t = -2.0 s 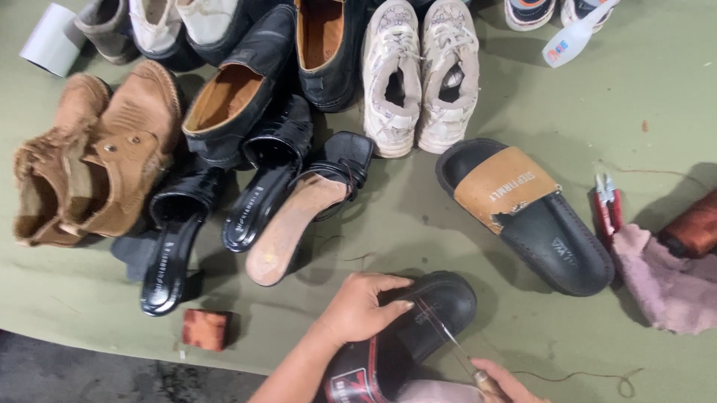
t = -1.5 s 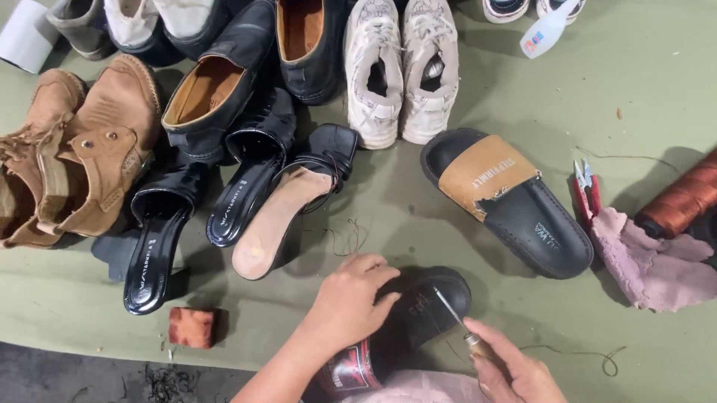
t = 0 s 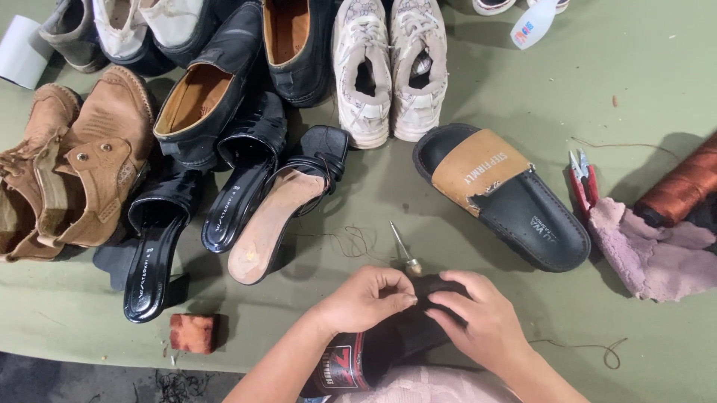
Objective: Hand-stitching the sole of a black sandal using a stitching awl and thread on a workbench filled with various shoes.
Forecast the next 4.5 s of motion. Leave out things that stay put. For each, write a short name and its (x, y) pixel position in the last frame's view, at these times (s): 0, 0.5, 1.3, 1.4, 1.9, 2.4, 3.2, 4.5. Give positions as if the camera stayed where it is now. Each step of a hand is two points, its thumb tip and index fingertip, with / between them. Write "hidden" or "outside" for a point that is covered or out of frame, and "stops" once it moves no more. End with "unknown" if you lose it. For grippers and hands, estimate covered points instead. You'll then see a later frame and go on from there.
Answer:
black slide sandal with red logo strap: (390, 339) (385, 345) (385, 345) (385, 345) (385, 345) (386, 332) (357, 327) (359, 324)
brown stitching thread: (419, 300) (426, 304) (437, 316) (441, 307) (428, 337) (488, 300) (383, 262) (379, 276)
left hand: (414, 299)/(409, 306) (408, 305)/(428, 304) (427, 307)/(421, 309) (415, 303)/(408, 307) (349, 319)/(359, 287) (379, 307)/(396, 282) (367, 253)/(366, 264) (367, 259)/(368, 269)
right hand: (431, 309)/(435, 300) (425, 314)/(424, 317) (447, 324)/(450, 331) (468, 314)/(464, 313) (556, 372)/(519, 357) (615, 307)/(639, 263) (404, 315)/(399, 284) (392, 292)/(397, 292)

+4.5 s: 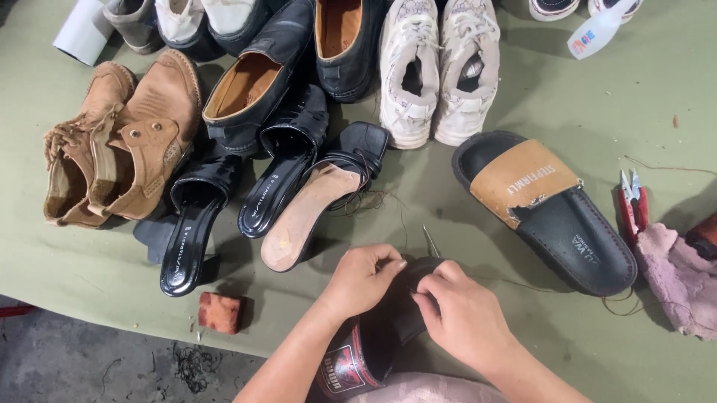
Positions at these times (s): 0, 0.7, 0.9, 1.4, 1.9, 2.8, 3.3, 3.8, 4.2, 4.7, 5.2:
stitching awl with wooden handle: (432, 246) (432, 246) (432, 246) (432, 246) (432, 246) (515, 322) (452, 317) (451, 311) (454, 314) (452, 313) (451, 309)
brown stitching thread: (410, 280) (400, 270) (399, 268) (424, 286) (452, 294) (397, 265) stops
left hand: (399, 261)/(399, 272) (383, 244)/(383, 257) (382, 243)/(382, 256) (380, 240)/(380, 253) (359, 234)/(358, 231) (391, 291)/(397, 265) (396, 283)/(399, 269) stops
right hand: (420, 297)/(426, 298) (420, 284)/(426, 294) (418, 282)/(426, 293) (487, 311)/(486, 311) (627, 329)/(630, 316) (513, 345)/(514, 341) (461, 339)/(461, 312) (459, 344)/(461, 312) (462, 342)/(462, 311) (457, 344)/(457, 307) (457, 346)/(453, 309)

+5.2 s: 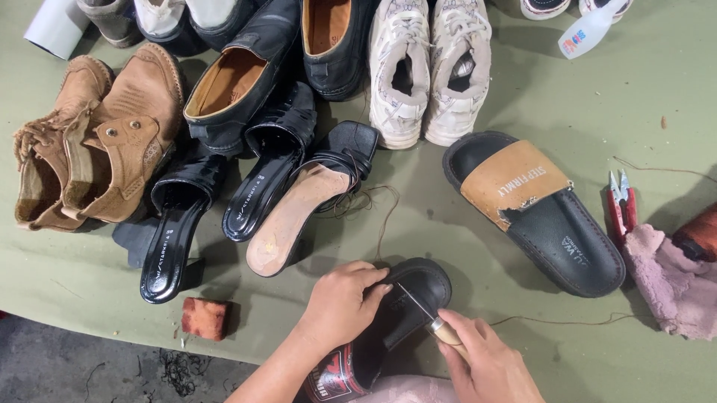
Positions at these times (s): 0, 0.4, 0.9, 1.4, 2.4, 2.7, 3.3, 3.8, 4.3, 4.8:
black slide sandal with red logo strap: (379, 330) (379, 330) (379, 326) (383, 318) (388, 315) (384, 315) (372, 327) (370, 335) stops
stitching awl with wooden handle: (436, 324) (438, 323) (420, 302) (406, 290) (403, 290) (405, 287) (414, 294) (418, 302) (420, 305) (426, 317)
brown stitching thread: (388, 270) (388, 270) (388, 270) (388, 270) (388, 270) (388, 270) (379, 254) (397, 263) (402, 262) (403, 261)
left hand: (384, 286)/(386, 273) (384, 286)/(386, 272) (384, 284)/(383, 277) (383, 280)/(376, 283) (382, 276)/(380, 278) (382, 272)/(378, 280) (374, 257)/(348, 279) (397, 265)/(395, 259) (407, 264)/(405, 259) (393, 276)/(406, 238)
right hand: (445, 350)/(442, 312) (444, 348)/(442, 313) (442, 347)/(424, 305) (423, 337)/(415, 300) (419, 330)/(410, 299) (411, 319)/(404, 287) (428, 329)/(416, 294) (432, 335)/(421, 299) stops

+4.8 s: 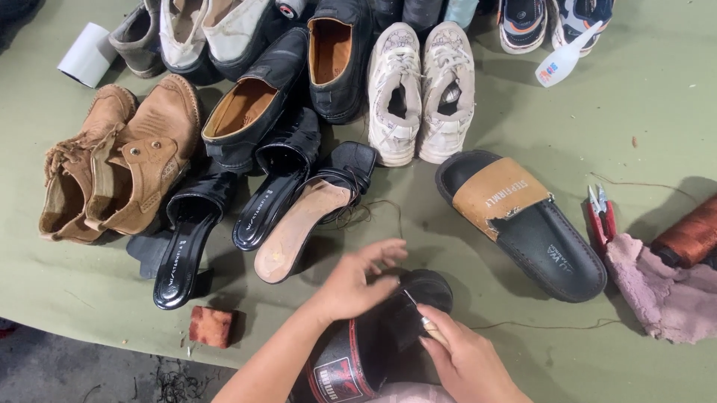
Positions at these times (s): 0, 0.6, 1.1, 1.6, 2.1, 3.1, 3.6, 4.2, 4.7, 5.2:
black slide sandal with red logo strap: (372, 340) (379, 344) (384, 353) (388, 365) (349, 333) (379, 337) (382, 334) (382, 334) (377, 334) (381, 329)
stitching awl with wooden handle: (425, 320) (432, 331) (446, 350) (460, 369) hidden hidden (559, 318) (491, 295) (442, 278) (439, 276)
brown stitching thread: (402, 269) (399, 279) (404, 293) (421, 327) (421, 348) (437, 324) (447, 308) (432, 313) (393, 272) (382, 267)
left hand: (393, 280)/(405, 245) (404, 308)/(406, 271) (410, 322)/(404, 296) (415, 335)/(416, 302) (369, 291)/(362, 278) (388, 317)/(378, 306) (379, 284)/(384, 277) (395, 292)/(393, 297) (381, 273)/(379, 273) (373, 266)/(372, 273)
right hand: (429, 341)/(421, 310) (439, 347)/(427, 326) (454, 377)/(446, 343) (471, 390)/(459, 360) outside/(480, 373) unknown

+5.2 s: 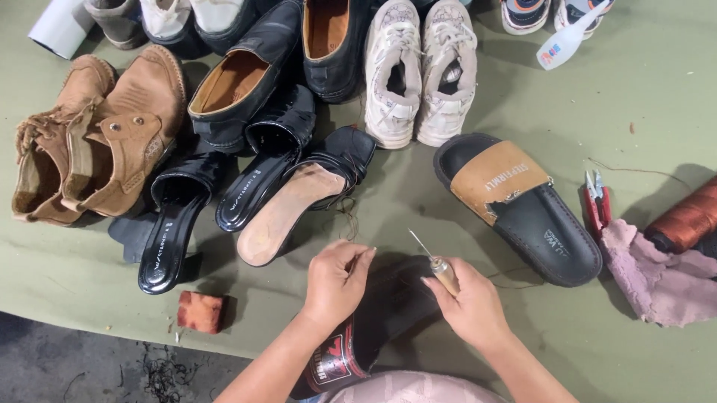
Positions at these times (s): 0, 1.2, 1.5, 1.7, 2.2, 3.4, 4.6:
stitching awl with wooden handle: (436, 263) (441, 313) (441, 313) (441, 313) (432, 308) (420, 292) (419, 298)
brown stitching thread: (379, 253) (400, 256) (400, 256) (400, 256) (400, 256) (387, 242) (397, 242)
left hand: (369, 252)/(369, 260) (391, 277)/(391, 266) (390, 276)/(391, 267) (390, 276)/(391, 267) (387, 277)/(378, 279) (378, 240)/(373, 259) (400, 238)/(395, 245)
right hand: (430, 282)/(435, 265) (447, 334)/(447, 303) (446, 332)/(446, 304) (447, 331)/(446, 303) (439, 329)/(431, 295) (426, 310)/(419, 282) (426, 315)/(417, 287)

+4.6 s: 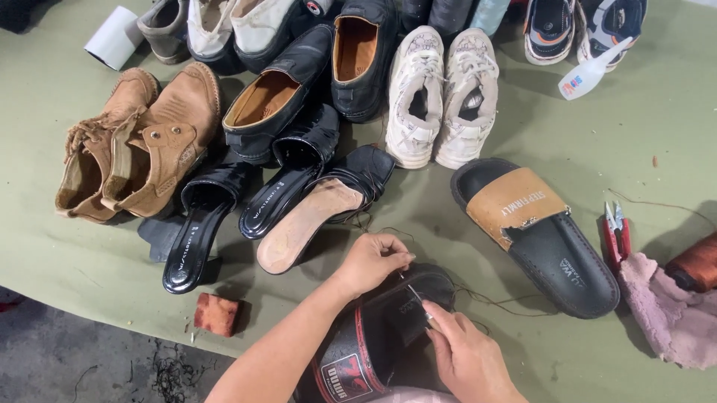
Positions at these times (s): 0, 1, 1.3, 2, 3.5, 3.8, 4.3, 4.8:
black slide sandal with red logo strap: (378, 336) (378, 335) (380, 337) (385, 342) (393, 346) (394, 347) (394, 345) (400, 341)
stitching awl with wooden handle: (429, 317) (431, 317) (434, 323) (434, 326) (449, 352) (452, 357) (453, 353) (472, 365)
brown stitching thread: (410, 260) (405, 263) (404, 267) (408, 274) (418, 295) (419, 296) (418, 296) (436, 309)
left hand: (413, 256)/(407, 263) (403, 260)/(402, 265) (400, 265)/(399, 270) (423, 310)/(419, 252) (422, 312)/(417, 291) (423, 312)/(419, 292) (423, 310)/(417, 290) (420, 308)/(420, 278)
right hand: (435, 334)/(427, 306) (436, 334)/(429, 308) (440, 335)/(428, 312) (437, 342)/(429, 320) (454, 373)/(445, 344) (457, 376)/(451, 344) (465, 373)/(450, 346) (474, 387)/(471, 358)

